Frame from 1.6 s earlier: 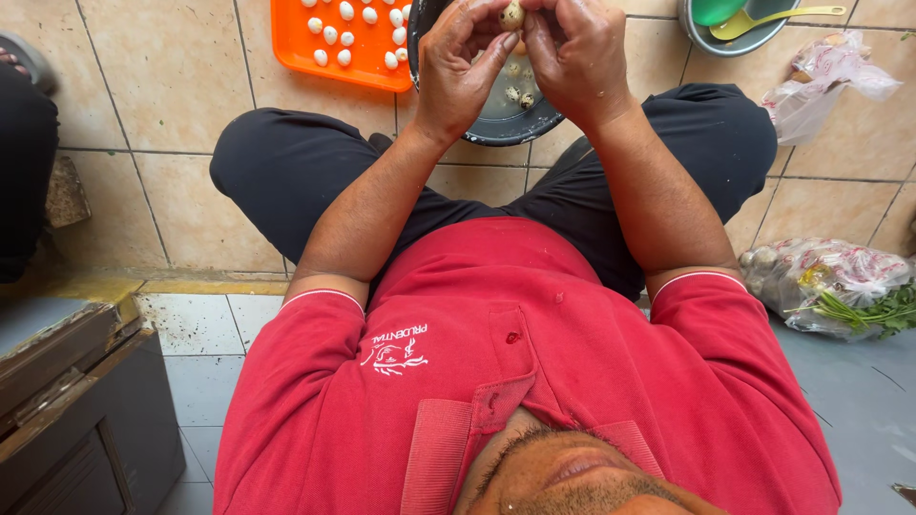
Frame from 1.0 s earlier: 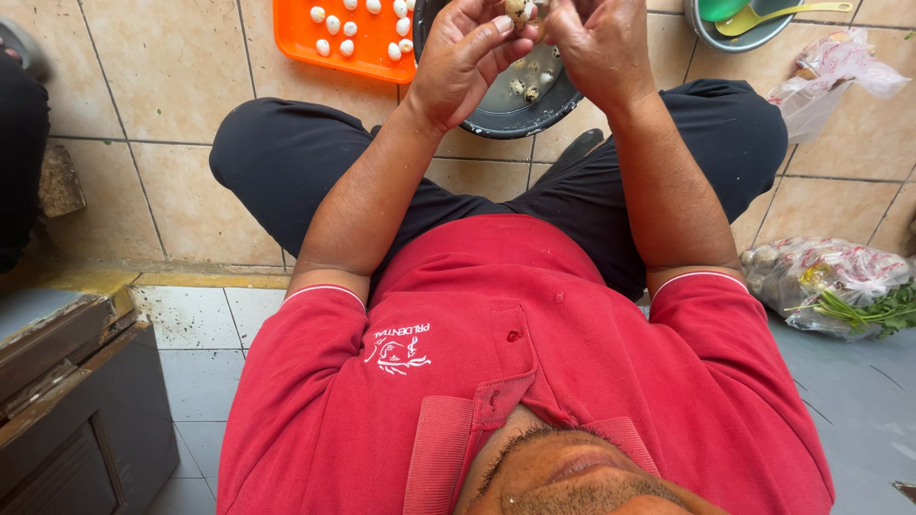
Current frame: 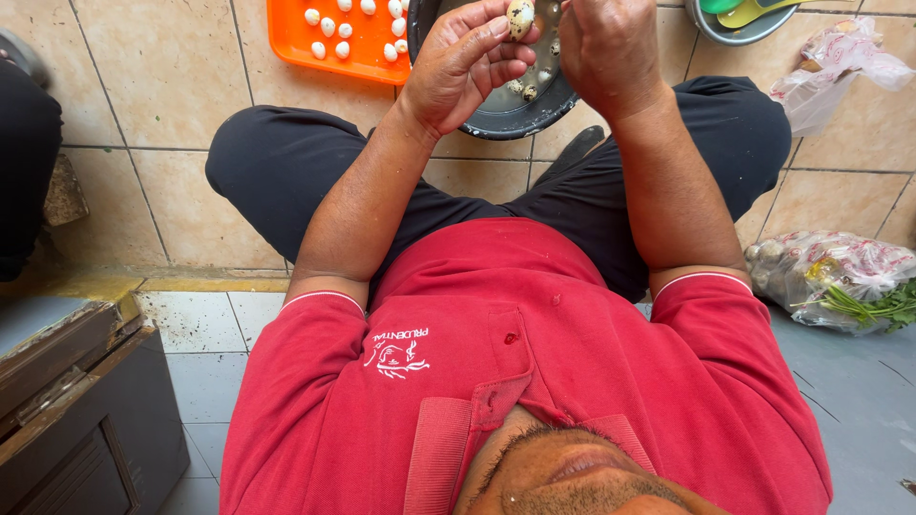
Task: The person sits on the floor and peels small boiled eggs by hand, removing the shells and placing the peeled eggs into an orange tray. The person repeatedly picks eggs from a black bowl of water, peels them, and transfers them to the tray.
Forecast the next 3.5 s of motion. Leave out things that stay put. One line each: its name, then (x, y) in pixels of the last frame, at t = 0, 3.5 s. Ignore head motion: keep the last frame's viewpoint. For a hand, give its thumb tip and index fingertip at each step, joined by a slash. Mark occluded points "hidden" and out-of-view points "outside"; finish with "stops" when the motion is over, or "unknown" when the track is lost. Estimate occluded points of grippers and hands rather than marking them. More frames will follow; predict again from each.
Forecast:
small quail egg: (520, 17) outside
left hand: (498, 24)/(523, 13) (475, 9)/outside
right hand: outside/(553, 0) outside

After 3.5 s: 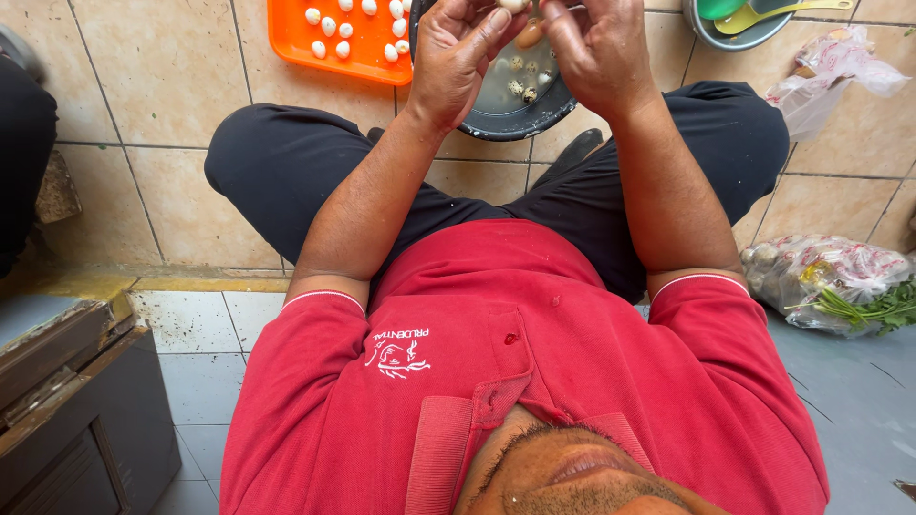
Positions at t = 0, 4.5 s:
small quail egg: (512, 4) (520, 21)
left hand: (501, 15)/outside (513, 35)/(522, 14)
right hand: (552, 7)/(544, 4) (535, 11)/(535, 19)

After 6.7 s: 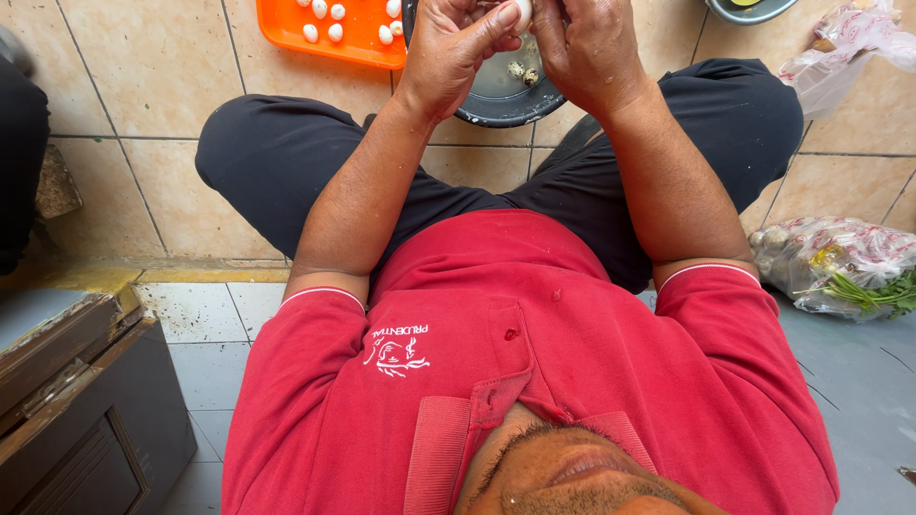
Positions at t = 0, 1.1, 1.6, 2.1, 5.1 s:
left hand: (511, 14)/(517, 9) (502, 5)/(518, 2) (499, 3)/(515, 4) outside outside

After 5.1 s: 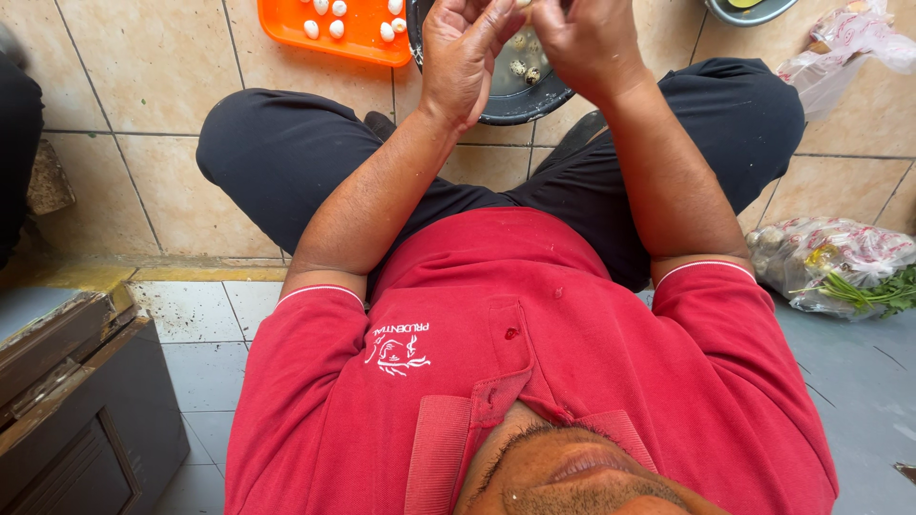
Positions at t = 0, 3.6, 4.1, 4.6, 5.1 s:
small quail egg: (521, 3) outside outside hidden hidden
left hand: outside outside outside (509, 1)/outside (491, 63)/(492, 57)

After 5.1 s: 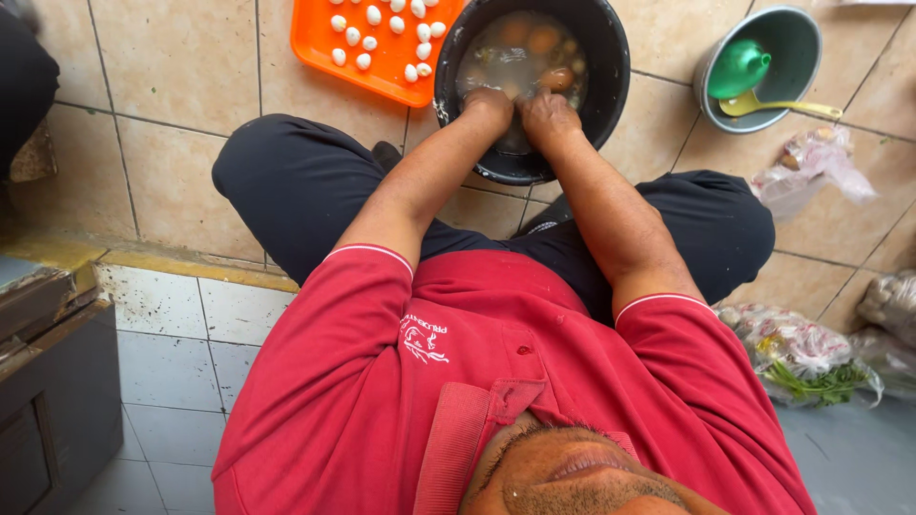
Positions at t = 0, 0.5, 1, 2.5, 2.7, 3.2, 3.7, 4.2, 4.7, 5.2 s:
small quail egg: hidden hidden (482, 117) (487, 100) (505, 91) (572, 55) (572, 73) (562, 87) (564, 99) (566, 101)
right hand: (526, 113)/(521, 103) (525, 117)/(519, 110) (474, 121)/(479, 109) (474, 101)/(479, 84) (456, 111)/(464, 77) (569, 65)/(581, 40) (574, 86)/(584, 63) (578, 94)/(580, 82) (580, 99)/(582, 96) (582, 101)/(583, 98)

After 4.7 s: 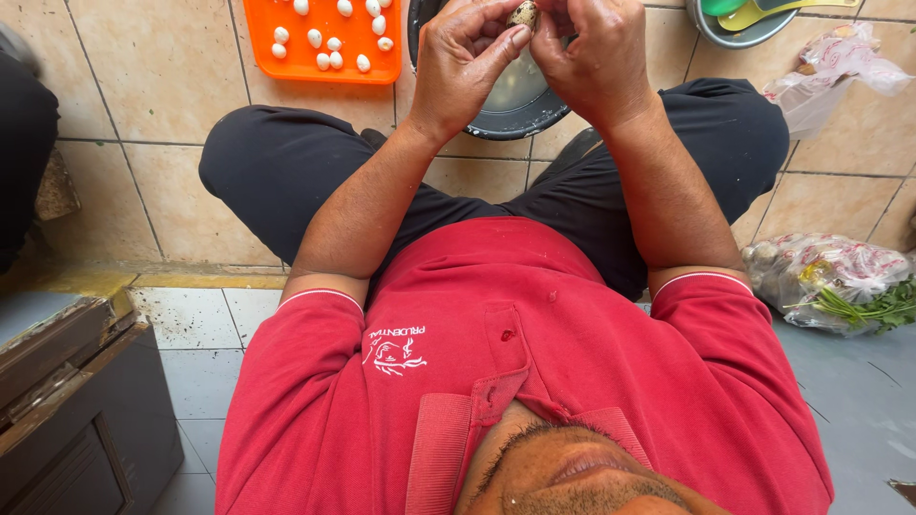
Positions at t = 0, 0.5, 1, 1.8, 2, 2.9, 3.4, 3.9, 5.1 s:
small quail egg: (524, 16) (527, 20) (510, 4) (532, 25) (534, 35) (526, 26) (534, 32) (520, 18) (532, 31)
left hand: (525, 33)/(524, 4) (514, 22)/outside (493, 7)/outside (519, 36)/(536, 11) (518, 39)/(540, 16) (522, 35)/(533, 23) (519, 42)/(533, 21) (530, 38)/(528, 19) (536, 54)/(532, 18)
right hand: (541, 12)/(541, 6) (545, 16)/(545, 12) outside (554, 13)/(554, 11) (566, 10)/(557, 20) (548, 22)/(537, 20) (564, 8)/(553, 25) (538, 18)/(532, 14) (550, 14)/(548, 22)

